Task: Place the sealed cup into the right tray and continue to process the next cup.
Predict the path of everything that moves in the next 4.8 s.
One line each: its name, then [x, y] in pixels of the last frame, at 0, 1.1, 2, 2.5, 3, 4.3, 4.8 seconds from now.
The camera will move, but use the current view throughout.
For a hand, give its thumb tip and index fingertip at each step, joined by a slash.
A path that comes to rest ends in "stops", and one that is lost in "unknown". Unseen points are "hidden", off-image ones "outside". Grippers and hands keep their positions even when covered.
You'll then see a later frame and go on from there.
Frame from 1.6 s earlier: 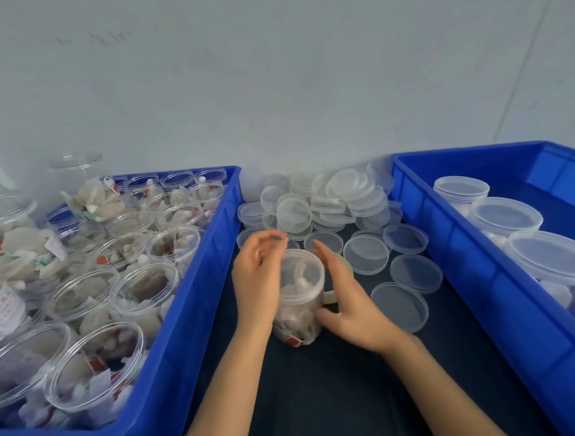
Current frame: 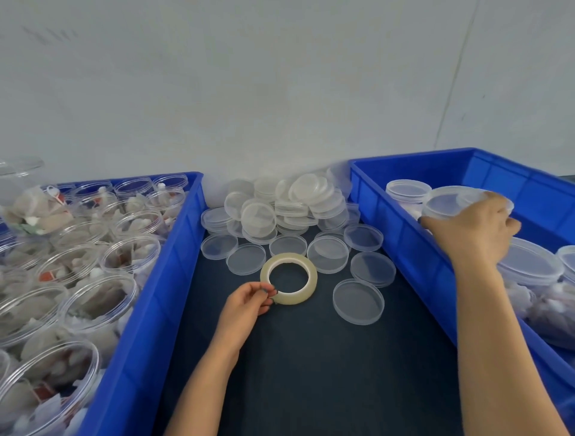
clear plastic cup of sachets: [465, 225] [461, 209] stops
clear plastic cup of sachets: outside outside outside outside [201, 253] [265, 299] [264, 297]
translucent round lid: [358, 301] [358, 301] [358, 301] [358, 301] [358, 301] [274, 235] [266, 270]
left hand: [262, 292]/[273, 288] [133, 272]/[131, 248] unknown
right hand: [422, 219]/[491, 201] [169, 298]/[153, 303] [57, 301]/[68, 236] [76, 306]/[86, 237] [185, 276]/[234, 202] [266, 247]/[281, 209] [256, 292]/[263, 241]

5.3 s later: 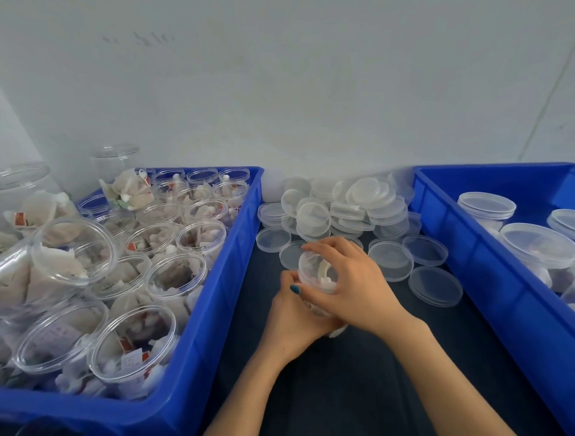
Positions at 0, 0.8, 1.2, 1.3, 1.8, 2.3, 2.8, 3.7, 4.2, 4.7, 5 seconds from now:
clear plastic cup of sachets: [323, 295] [321, 275] [326, 280] [325, 281] [308, 279] [338, 281] [346, 284] stops
translucent round lid: [323, 269] [337, 254] [341, 263] [340, 264] [305, 254] [338, 260] [344, 259] stops
roll of tape: hidden hidden hidden hidden [348, 278] [368, 250] [376, 244] [381, 243] [408, 249] [404, 253] [402, 251]
left hand: [350, 321]/[312, 276] [348, 301]/[303, 247] [351, 315]/[319, 259] [350, 315]/[317, 259] [334, 295]/[293, 266] [360, 304]/[323, 263] [362, 257]/[349, 244] [372, 264]/[347, 245] [342, 285]/[333, 290] [318, 289]/[314, 292] [318, 281]/[311, 283]
right hand: [293, 287]/[299, 246] [323, 248]/[319, 224] [325, 263]/[314, 237] [323, 263]/[314, 238] [352, 305]/[345, 285] [385, 262]/[371, 254] [375, 273]/[369, 262] [377, 275]/[370, 264] [388, 267]/[409, 271] [381, 268]/[407, 276] [379, 266]/[401, 273]

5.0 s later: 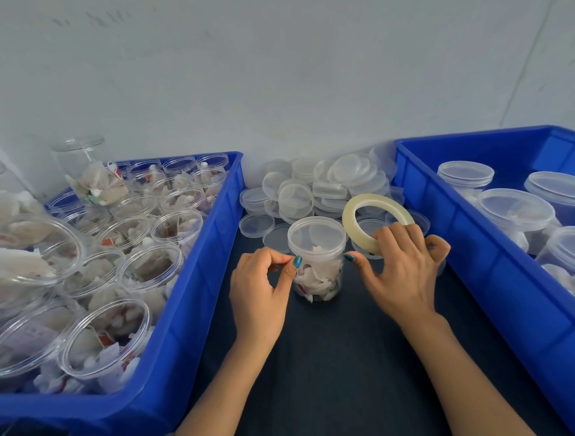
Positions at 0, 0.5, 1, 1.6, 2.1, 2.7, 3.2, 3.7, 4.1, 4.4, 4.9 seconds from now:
clear plastic cup of sachets: [317, 261] [318, 261] [320, 259] [324, 262] [320, 264] [322, 270] [317, 270] [311, 271] [309, 270] [311, 270] [314, 269]
roll of tape: [378, 225] [375, 226] [375, 228] [387, 222] [370, 234] [379, 220] [370, 227] [366, 227] [362, 237] [361, 233] [366, 232]
left hand: [296, 262]/[290, 264] [304, 260]/[295, 229] [346, 255]/[306, 210] [348, 263]/[320, 210] [361, 272]/[322, 215] [340, 273]/[334, 223] [357, 263]/[314, 219] [333, 272]/[318, 209] [352, 275]/[326, 210] [356, 262]/[321, 207] [354, 265]/[323, 195]
right hand: [355, 242]/[380, 247] [351, 241]/[373, 244] [349, 244]/[370, 246] [371, 235]/[388, 241] [356, 243]/[367, 240] [362, 240]/[377, 245] [359, 247]/[362, 247] [347, 248]/[366, 250] [342, 254]/[356, 253] [355, 254]/[353, 252] [353, 249]/[361, 251]

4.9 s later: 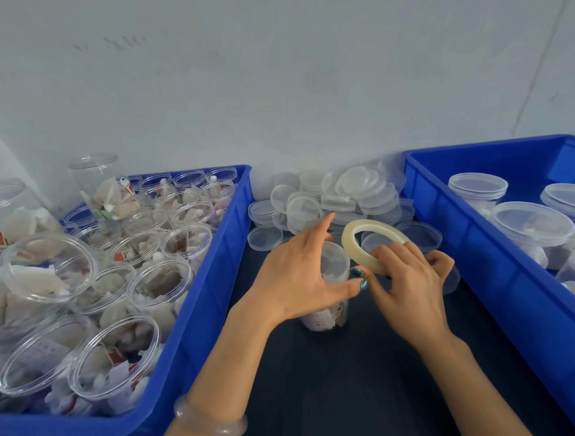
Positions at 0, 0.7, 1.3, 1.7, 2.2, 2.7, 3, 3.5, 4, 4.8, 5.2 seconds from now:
clear plastic cup of sachets: [324, 288] [325, 287] [320, 287] [322, 286] [321, 290] [324, 292] [324, 290] [317, 286] [316, 286] [323, 279] [413, 238]
translucent round lid: [327, 261] [327, 260] [322, 259] [323, 257] [321, 262] [327, 263] [328, 261] [321, 258] [316, 258] [327, 249] [446, 207]
roll of tape: [376, 247] [377, 243] [374, 242] [382, 238] [373, 239] [371, 243] [371, 236] [369, 185] [354, 263] [361, 261] [366, 260]
left hand: [364, 282]/[331, 210] [336, 289]/[330, 230] [342, 290]/[336, 241] [359, 277]/[327, 237] [336, 289]/[336, 235] [370, 283]/[340, 238] [353, 267]/[336, 238] [346, 271]/[334, 241] [330, 240]/[330, 241] [297, 246]/[319, 249] [345, 284]/[341, 252]
right hand: [364, 265]/[371, 267] [364, 265]/[374, 269] [359, 266]/[374, 273] [352, 271]/[379, 268] [352, 266]/[370, 269] [366, 271]/[358, 266] [362, 256]/[361, 264] [357, 199]/[370, 216] [344, 278]/[335, 267] [315, 285]/[338, 233] [432, 230]/[437, 213]

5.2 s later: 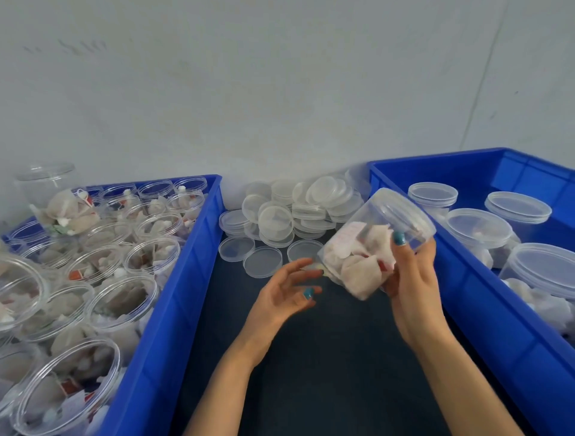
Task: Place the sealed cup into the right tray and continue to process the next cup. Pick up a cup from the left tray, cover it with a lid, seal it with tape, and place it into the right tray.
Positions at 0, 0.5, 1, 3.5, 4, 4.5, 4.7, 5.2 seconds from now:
clear plastic cup of sachets: [376, 245] [335, 284] [545, 233] [506, 270] stops
translucent round lid: [403, 216] [353, 253] outside [511, 254] stops
roll of tape: [334, 267] [335, 277] [335, 285] stops
clear plastic cup of sachets: hidden hidden hidden outside outside [70, 205] [235, 249] [284, 289]
left hand: [315, 292]/[311, 260] [312, 313]/[314, 282] [306, 313]/[321, 294] unknown
right hand: [392, 238]/[397, 220] [335, 285]/[366, 244] [524, 209]/outside [46, 342]/[55, 300] [46, 342]/[63, 303] [121, 286]/[186, 206] [205, 290]/[252, 213] [275, 331]/[285, 266]

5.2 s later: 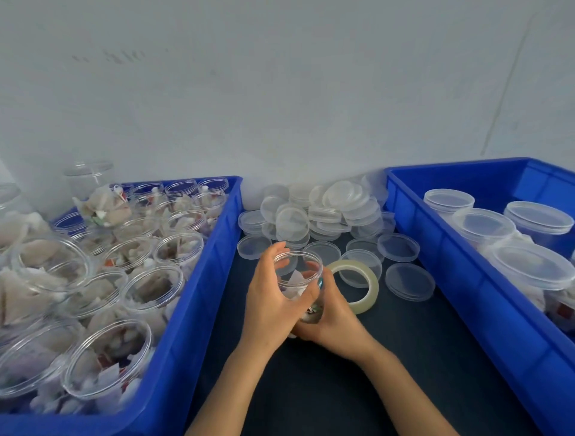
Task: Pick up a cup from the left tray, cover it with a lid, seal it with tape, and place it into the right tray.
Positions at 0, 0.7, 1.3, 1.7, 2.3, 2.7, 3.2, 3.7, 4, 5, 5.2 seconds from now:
roll of tape: [351, 287] [351, 287] [351, 287] [351, 287] [351, 287] [351, 287] [351, 287] [351, 287] [351, 287] [350, 260] [354, 252]
clear plastic cup of sachets: [300, 286] [308, 288] [303, 287] [305, 289] [313, 273] [315, 268] [319, 276] [315, 271] [318, 270] [302, 273] [304, 273]
translucent round lid: [410, 281] [406, 283] [299, 262] [301, 266] [328, 249] [332, 254] [335, 255] [330, 253] [336, 257] [302, 254] [302, 251]
left hand: [320, 285]/[289, 242] [330, 285]/[299, 244] [323, 283]/[280, 236] [329, 298]/[292, 253] [328, 310]/[303, 260] [320, 298]/[291, 250] [334, 305]/[301, 254] [331, 305]/[299, 254] [327, 294]/[293, 251] [326, 288]/[278, 244] [342, 270]/[324, 254]
right hand: [290, 325]/[301, 265] [387, 287]/[406, 261] [279, 278]/[279, 248] [292, 282]/[275, 256] [311, 250]/[309, 232] [336, 230]/[317, 229] [323, 242]/[316, 230] [329, 247]/[321, 218] [329, 242]/[321, 232] [361, 275]/[361, 277] [358, 274]/[357, 273]

